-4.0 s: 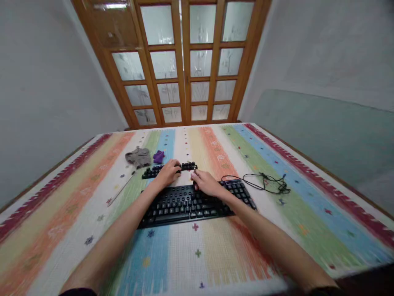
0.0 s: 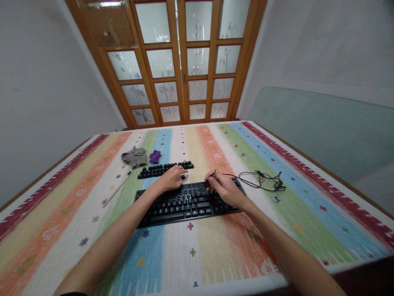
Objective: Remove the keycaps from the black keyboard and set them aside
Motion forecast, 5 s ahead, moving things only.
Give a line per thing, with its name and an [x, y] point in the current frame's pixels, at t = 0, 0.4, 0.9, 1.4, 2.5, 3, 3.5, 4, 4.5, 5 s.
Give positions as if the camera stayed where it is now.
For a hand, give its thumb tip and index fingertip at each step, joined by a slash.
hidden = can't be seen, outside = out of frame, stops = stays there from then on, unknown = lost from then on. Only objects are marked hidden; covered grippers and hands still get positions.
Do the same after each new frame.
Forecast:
keycap puller: [207, 183] [208, 183] [207, 183] [205, 185] [201, 187] [191, 189] [193, 179] [198, 176] [199, 177] [198, 181]
left hand: [181, 179]/[189, 175] [181, 179]/[187, 175] [181, 180]/[184, 178] [179, 173]/[180, 174] [178, 175]/[178, 173] [179, 199]/[181, 193] [176, 193]/[178, 188] [167, 175]/[168, 169] [171, 177]/[174, 169] [194, 197]/[194, 178]
right hand: [208, 178]/[206, 183] [208, 179]/[207, 184] [208, 179]/[207, 185] [206, 181]/[206, 189] [202, 186]/[201, 191] [190, 189]/[191, 194] [189, 171]/[191, 179] [195, 169]/[198, 177] [198, 171]/[199, 178] [201, 174]/[198, 179]

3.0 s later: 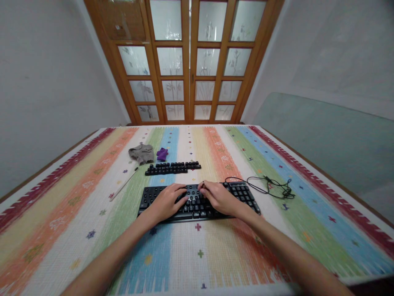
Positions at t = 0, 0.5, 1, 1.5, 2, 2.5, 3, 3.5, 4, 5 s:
keycap puller: [201, 189] [202, 180] [209, 177] [211, 178] [211, 182] [211, 184] [212, 182] [213, 181] [212, 185] [220, 183]
black keycap: hidden hidden hidden hidden [205, 189] [204, 191] [203, 189] [199, 187] [202, 190] [193, 177]
left hand: [187, 198]/[189, 193] [184, 192]/[186, 187] [174, 174]/[175, 168] [179, 175]/[182, 168] [205, 198]/[204, 179] [203, 195]/[205, 190] [200, 190]/[204, 191] [202, 189]/[203, 186] [202, 193]/[206, 190] [193, 180]/[196, 180]
right hand: [201, 189]/[200, 194] [199, 171]/[200, 179] [207, 170]/[208, 178] [211, 172]/[209, 179] [214, 176]/[209, 180] [214, 178]/[212, 185] [214, 180]/[210, 184] [219, 178]/[213, 180] [218, 183]/[211, 184] [227, 179]/[220, 180]

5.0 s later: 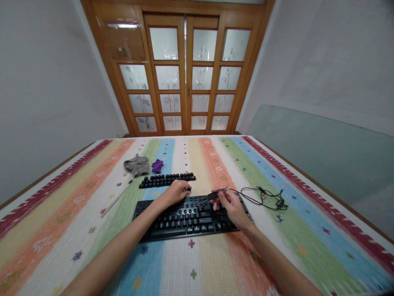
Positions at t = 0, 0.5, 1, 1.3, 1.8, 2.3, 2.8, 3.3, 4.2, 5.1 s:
keycap puller: [212, 196] [214, 196] [215, 196] [215, 197] [213, 198] [212, 198] [212, 198] [213, 198] [208, 202] [203, 189]
left hand: [188, 193]/[191, 193] [185, 192]/[187, 192] [184, 184]/[187, 186] [184, 183]/[187, 184] [171, 184]/[171, 179] [172, 185]/[172, 182] [172, 185]/[174, 180] [172, 184]/[173, 178] [194, 229]/[195, 213] [192, 225]/[193, 209]
right hand: [219, 192]/[213, 193] [221, 193]/[216, 196] [221, 193]/[216, 196] [221, 193]/[215, 195] [219, 194]/[213, 196] [219, 195]/[213, 197] [219, 195]/[213, 196] [218, 195]/[212, 197] [211, 199]/[208, 201] [201, 182]/[201, 191]

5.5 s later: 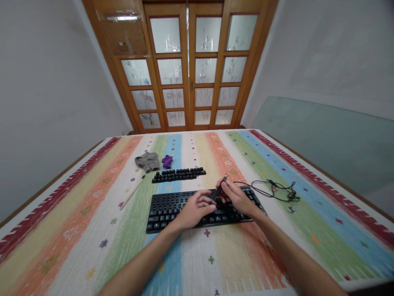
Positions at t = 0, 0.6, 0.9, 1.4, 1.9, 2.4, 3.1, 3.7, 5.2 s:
keycap puller: [219, 190] [220, 195] [221, 195] [226, 201] [231, 201] [232, 200] [230, 193] [227, 194] [229, 190]
black keycap: [214, 200] [209, 203] [209, 201] [201, 181] [199, 180] [199, 176] stops
left hand: [216, 208]/[212, 195] [213, 210]/[210, 206] [213, 208]/[210, 204] [201, 185]/[202, 184] [200, 182]/[199, 182] [199, 178]/[200, 179] [199, 178]/[199, 176] [211, 198]/[209, 194] [218, 203]/[218, 202]
right hand: [221, 183]/[218, 189] [223, 190]/[219, 197] [223, 190]/[219, 198] [229, 196]/[224, 202] [236, 198]/[230, 203] [237, 196]/[231, 201] [234, 190]/[229, 193] [230, 190]/[226, 194] [228, 183]/[229, 188]

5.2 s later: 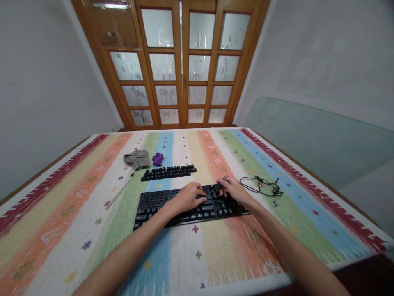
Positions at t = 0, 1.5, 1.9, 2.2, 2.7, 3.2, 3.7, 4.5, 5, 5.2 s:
keycap puller: [218, 187] [223, 180] [220, 178] [214, 192] [211, 193] [210, 194] [210, 195] [211, 194] [200, 179] [197, 177]
left hand: [207, 200]/[207, 199] [207, 199]/[207, 198] [208, 200]/[205, 198] [208, 200]/[205, 200] [206, 199]/[204, 199] [206, 201]/[205, 200] [207, 200]/[205, 200] [208, 199]/[206, 199] [196, 181]/[195, 179] [179, 181]/[180, 180]
right hand: [217, 180]/[218, 185] [222, 174]/[226, 179] [217, 180]/[217, 188] [213, 198]/[214, 198] [210, 200]/[212, 199] [212, 200]/[211, 197] [212, 199]/[211, 197] [212, 199]/[212, 197] [204, 182]/[203, 178] [199, 179]/[200, 178]

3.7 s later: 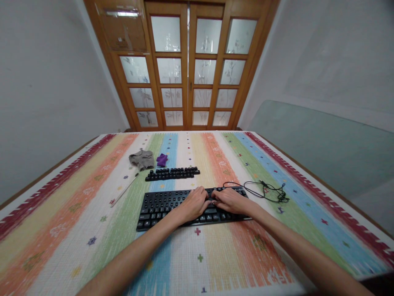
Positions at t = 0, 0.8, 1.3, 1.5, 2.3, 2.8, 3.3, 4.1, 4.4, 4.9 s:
keycap puller: [213, 198] [214, 197] [203, 181] [200, 179] [200, 176] [200, 177] [200, 177] [205, 181] [208, 183] [211, 187]
black keycap: hidden hidden [201, 181] [199, 179] [197, 175] stops
left hand: [210, 202]/[208, 202] [210, 202]/[209, 202] [199, 183]/[199, 181] [183, 183]/[183, 182] [160, 184]/[160, 184] [159, 184]/[159, 184] [158, 184]/[158, 185] [162, 179]/[161, 173] [163, 179]/[162, 173] [155, 179]/[154, 176]
right hand: [215, 202]/[214, 200] [215, 202]/[214, 200] [207, 184]/[206, 181] [203, 181]/[203, 180] [199, 179]/[202, 177] [201, 178]/[202, 178] [200, 178]/[201, 178] [204, 181]/[204, 180] [205, 183]/[207, 183] [209, 189]/[209, 190]

